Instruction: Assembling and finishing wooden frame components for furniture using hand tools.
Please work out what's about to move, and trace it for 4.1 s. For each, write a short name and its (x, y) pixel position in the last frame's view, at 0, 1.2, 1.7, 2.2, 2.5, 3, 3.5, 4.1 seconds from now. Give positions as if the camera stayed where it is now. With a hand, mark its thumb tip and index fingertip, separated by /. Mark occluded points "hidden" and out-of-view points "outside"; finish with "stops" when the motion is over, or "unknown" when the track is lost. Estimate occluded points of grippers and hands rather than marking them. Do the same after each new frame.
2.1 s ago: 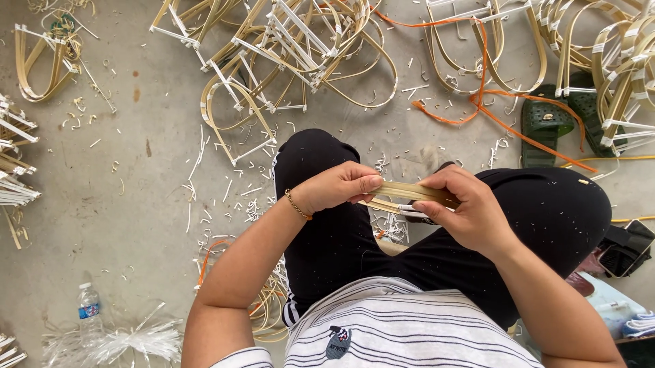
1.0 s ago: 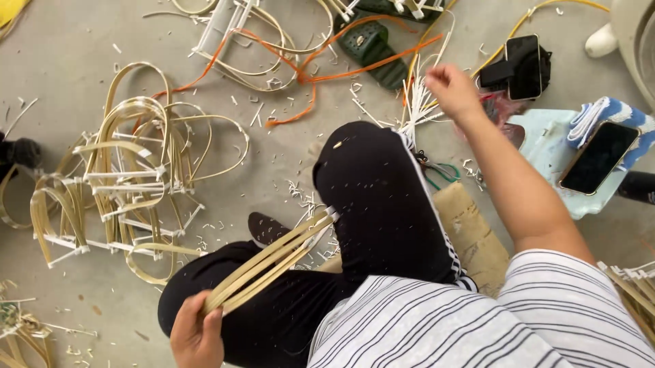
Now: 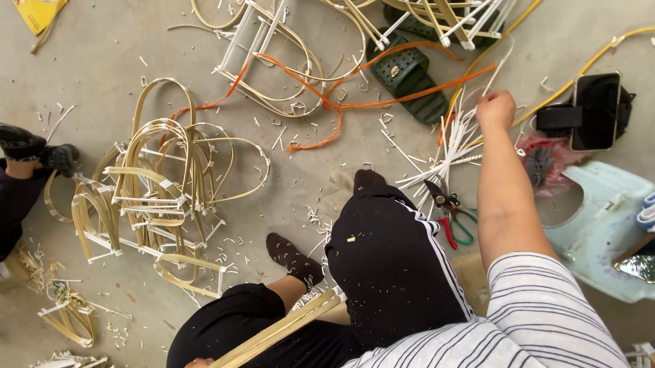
U-shaped bamboo frame with white crossbars: (276, 331) outside outside outside outside outside outside outside
white plastic binding strip: (499, 66) (202, 336) (244, 195) outside outside outside (157, 270) outside
left hand: (217, 353)/(213, 347) outside/(215, 366) outside outside outside outside outside outside/(212, 366)
right hand: (484, 95)/(489, 98) (218, 310)/(204, 307) (346, 183)/(343, 201) outside outside outside (212, 314)/(226, 303) outside

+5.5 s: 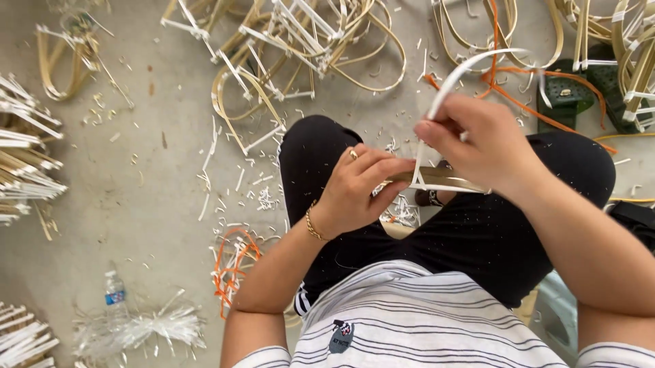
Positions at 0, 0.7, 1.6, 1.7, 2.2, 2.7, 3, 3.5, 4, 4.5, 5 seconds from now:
U-shaped bamboo frame with white crossbars: (435, 179) (444, 184) (441, 187) (441, 187) (424, 184) (427, 181) (428, 182) (417, 187) (430, 194) (405, 181) (406, 180)
white plastic binding strip: (471, 61) (408, 103) (412, 109) (414, 106) (536, 157) (430, 279) (457, 304) (534, 150) (383, 158) (391, 195) (393, 195)
left hand: (405, 185)/(411, 166) (413, 193)/(413, 172) (412, 193)/(407, 179) (411, 194)/(408, 178) (397, 182)/(383, 180) (399, 191)/(405, 165) (400, 189)/(407, 167) (398, 195)/(406, 176) (402, 208)/(401, 180) (392, 190)/(391, 186) (394, 178)/(393, 186)
right hand: (421, 133)/(430, 133) (398, 133)/(405, 144) (402, 138)/(407, 146) (403, 136)/(407, 143) (437, 218)/(441, 209) (411, 242)/(415, 236) (412, 244)/(416, 237) (439, 178)/(442, 170) (390, 168)/(395, 174) (412, 185)/(415, 186) (419, 173)/(418, 178)

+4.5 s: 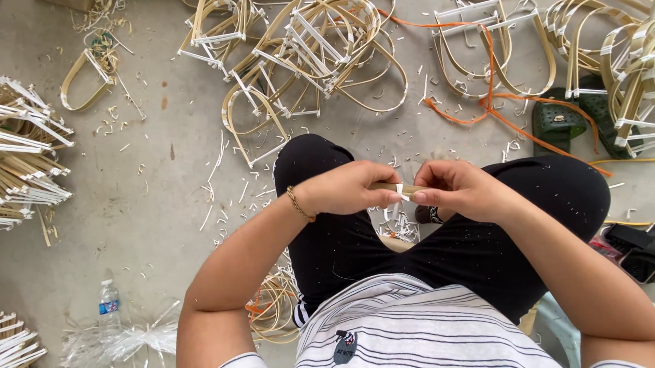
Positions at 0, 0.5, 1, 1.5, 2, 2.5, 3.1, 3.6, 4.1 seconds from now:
U-shaped bamboo frame with white crossbars: (409, 191) (411, 190) (404, 172) (425, 180) (435, 187) (439, 198) (432, 208) (424, 193) (420, 199)
white plastic binding strip: (395, 204) (396, 205) (399, 185) (435, 271) (416, 283) (386, 146) (325, 179) (389, 215) (422, 150)
left hand: (397, 200)/(395, 196) (399, 188)/(397, 196) (404, 182)/(402, 184) (403, 188)/(404, 179) (400, 189)/(411, 171) (402, 214)/(405, 190) (403, 218)/(408, 199) (404, 190)/(392, 200) (403, 216)/(400, 196)
right hand: (416, 195)/(419, 196) (423, 183)/(422, 189) (402, 199)/(391, 201) (405, 225)/(414, 221) (396, 254)/(409, 244) (419, 119)/(425, 139) (403, 200)/(402, 197) (409, 218)/(400, 219) (417, 151)/(417, 166)

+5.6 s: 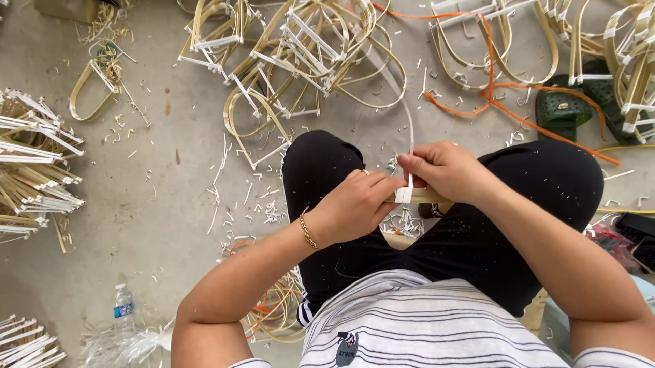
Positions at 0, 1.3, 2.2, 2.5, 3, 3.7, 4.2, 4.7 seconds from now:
U-shaped bamboo frame with white crossbars: (414, 195) (390, 117) (443, 142) (402, 136) (408, 142) (413, 143) (413, 139) (403, 138)
white plastic binding strip: (407, 114) (493, 148) (423, 162) (438, 164) (440, 160) (442, 154) (431, 160) (434, 145)
left hand: (395, 210)/(403, 188) (368, 170)/(378, 169) (378, 176)/(392, 175) (374, 174)/(393, 173) (376, 177)/(394, 176) (380, 175)/(395, 170) stops
right hand: (401, 159)/(411, 180) (585, 168)/(568, 170) (393, 175)/(398, 163) (397, 174)/(397, 163) (398, 180)/(393, 166) (389, 175)/(394, 168) (391, 178)/(393, 176) (398, 185)/(396, 170)

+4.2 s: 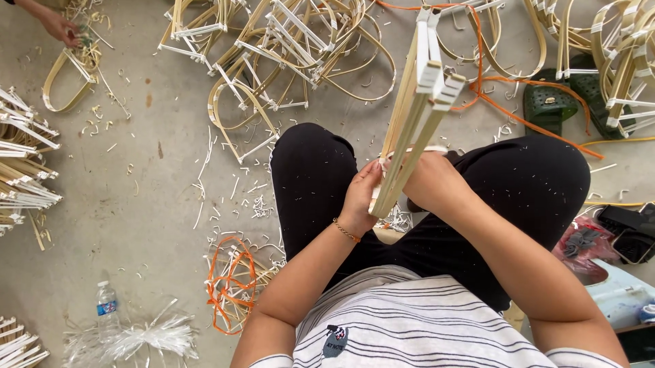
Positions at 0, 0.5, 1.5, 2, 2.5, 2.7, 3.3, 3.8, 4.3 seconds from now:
U-shaped bamboo frame with white crossbars: (411, 128) (401, 126) (345, 133) (421, 96) (534, 101) (500, 94) (481, 88) (379, 91) (362, 120)
white plastic binding strip: (430, 149) (433, 133) (444, 203) (410, 218) (564, 157) (494, 207) (480, 200) (522, 214) (531, 237)
green-handled scissors: hidden hidden hidden hidden (501, 267) (501, 267) (492, 255) (562, 232) (522, 241)
left hand: (378, 165)/(393, 163) (378, 162)/(390, 160) (388, 156)/(400, 151) (432, 142)/(436, 153) (533, 106)/(538, 123) (494, 105)/(501, 123) (480, 103)/(491, 120) (471, 117)/(483, 134) (471, 139)/(488, 159)
right hand: (389, 167)/(391, 166) (396, 175)/(395, 160) (402, 227)/(399, 222) (467, 274)/(464, 279) (523, 246)/(531, 243) (493, 269)/(501, 268) (484, 267)/(494, 258) (532, 235)/(557, 220) (488, 240)/(511, 199)

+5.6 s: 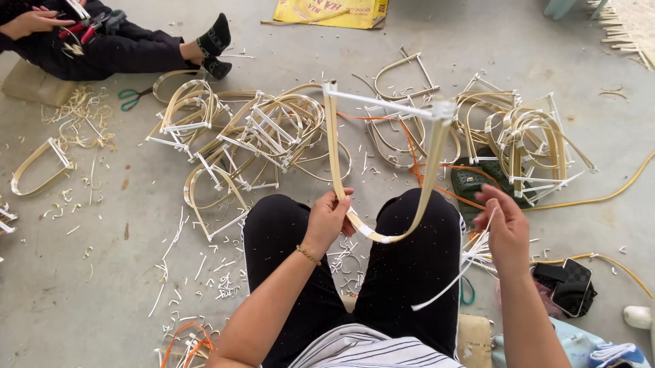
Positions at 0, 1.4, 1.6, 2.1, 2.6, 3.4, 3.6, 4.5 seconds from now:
U-shaped bamboo frame with white crossbars: (384, 174) (448, 219) (455, 231) (391, 232) (388, 240) (373, 240) (372, 219) (375, 242)
white plastic binding strip: (461, 271) (380, 298) stops
left hand: (349, 198)/(355, 194) (382, 273)/(373, 239) (390, 290)/(382, 257) (336, 205)/(323, 182) (323, 190)/(322, 191) (324, 187)/(306, 175) (326, 176)/(298, 155) (326, 156)/(334, 146)
right hand: (488, 204)/(483, 193) (472, 194)/(457, 171) (470, 198)/(453, 174) (456, 238)/(446, 216) (429, 279)/(427, 254) (413, 293)/(418, 270) (401, 256)/(402, 237) (533, 264)/(532, 244)

